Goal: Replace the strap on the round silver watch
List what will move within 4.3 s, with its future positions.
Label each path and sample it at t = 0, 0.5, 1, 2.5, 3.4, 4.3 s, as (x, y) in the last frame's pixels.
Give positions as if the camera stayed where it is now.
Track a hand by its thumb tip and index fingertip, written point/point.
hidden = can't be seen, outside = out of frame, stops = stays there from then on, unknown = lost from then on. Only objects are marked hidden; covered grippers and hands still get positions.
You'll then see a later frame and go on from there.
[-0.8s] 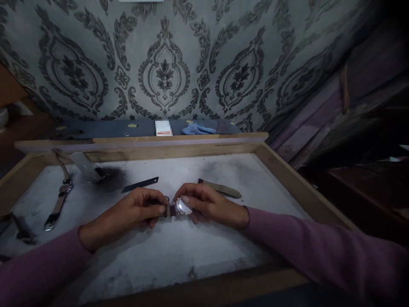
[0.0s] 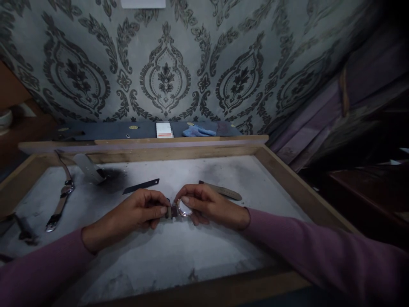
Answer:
leather strap half with buckle: (170, 211) (169, 210) (168, 210) (167, 211) (168, 201) (167, 203)
left hand: (172, 210)/(169, 212) (174, 208)/(169, 210) (171, 209)/(168, 210) (171, 212)/(174, 218) (171, 201)/(170, 208) (170, 204)/(170, 211)

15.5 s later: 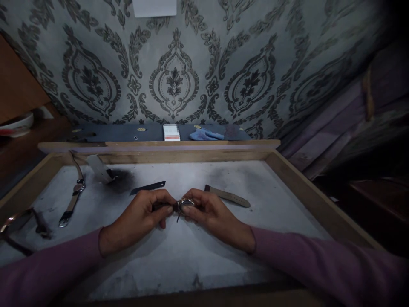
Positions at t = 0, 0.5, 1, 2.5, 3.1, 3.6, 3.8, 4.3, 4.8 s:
leather strap half with buckle: (173, 206) (174, 206) (175, 205) (177, 207) (177, 208) (177, 209) (165, 211) (165, 214) (166, 214)
black utility knife blade: (148, 187) (148, 187) (148, 187) (148, 187) (148, 187) (148, 187) (148, 187) (150, 188) (161, 186)
left hand: (174, 210)/(178, 214) (172, 208)/(180, 213) (171, 207)/(176, 214) (178, 212)/(177, 214) (178, 213)/(178, 215) (175, 206)/(174, 210) (148, 179)/(149, 184) (140, 191)/(141, 192) (157, 190)/(153, 198)
right hand: (179, 207)/(182, 210) (180, 206)/(182, 210) (180, 205)/(183, 209) (176, 214)/(183, 211) (177, 216)/(183, 213) (180, 211)/(185, 213) (180, 210)/(186, 214) (181, 214)/(184, 214) (180, 216)/(185, 213)

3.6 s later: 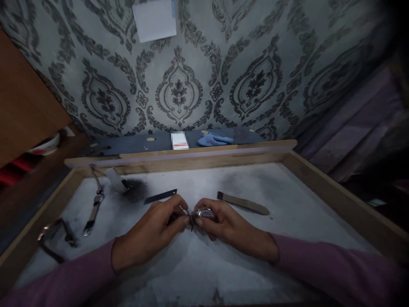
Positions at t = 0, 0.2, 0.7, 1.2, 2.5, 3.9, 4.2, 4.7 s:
leather strap half with buckle: (189, 218) (177, 220) (178, 224) (178, 224) (178, 227) (184, 225) stops
black utility knife blade: (161, 196) (161, 196) (161, 197) (172, 195) (173, 194) (187, 214) stops
left hand: (186, 216)/(186, 219) (159, 189)/(160, 194) (151, 200)/(152, 201) (168, 199)/(165, 207) (178, 200)/(175, 212) (175, 220)/(177, 230) stops

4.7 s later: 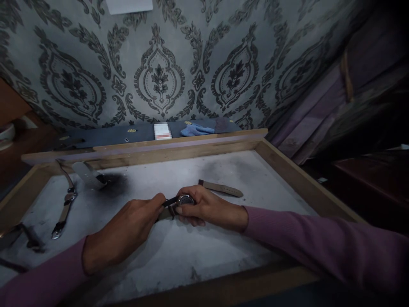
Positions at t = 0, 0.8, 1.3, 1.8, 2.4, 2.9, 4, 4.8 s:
left hand: (156, 211)/(160, 220) (156, 211)/(161, 222) (159, 211)/(162, 221) (165, 203)/(159, 217) (162, 206)/(159, 219) (160, 208)/(158, 220) (166, 204)/(162, 218) (170, 211)/(168, 220)

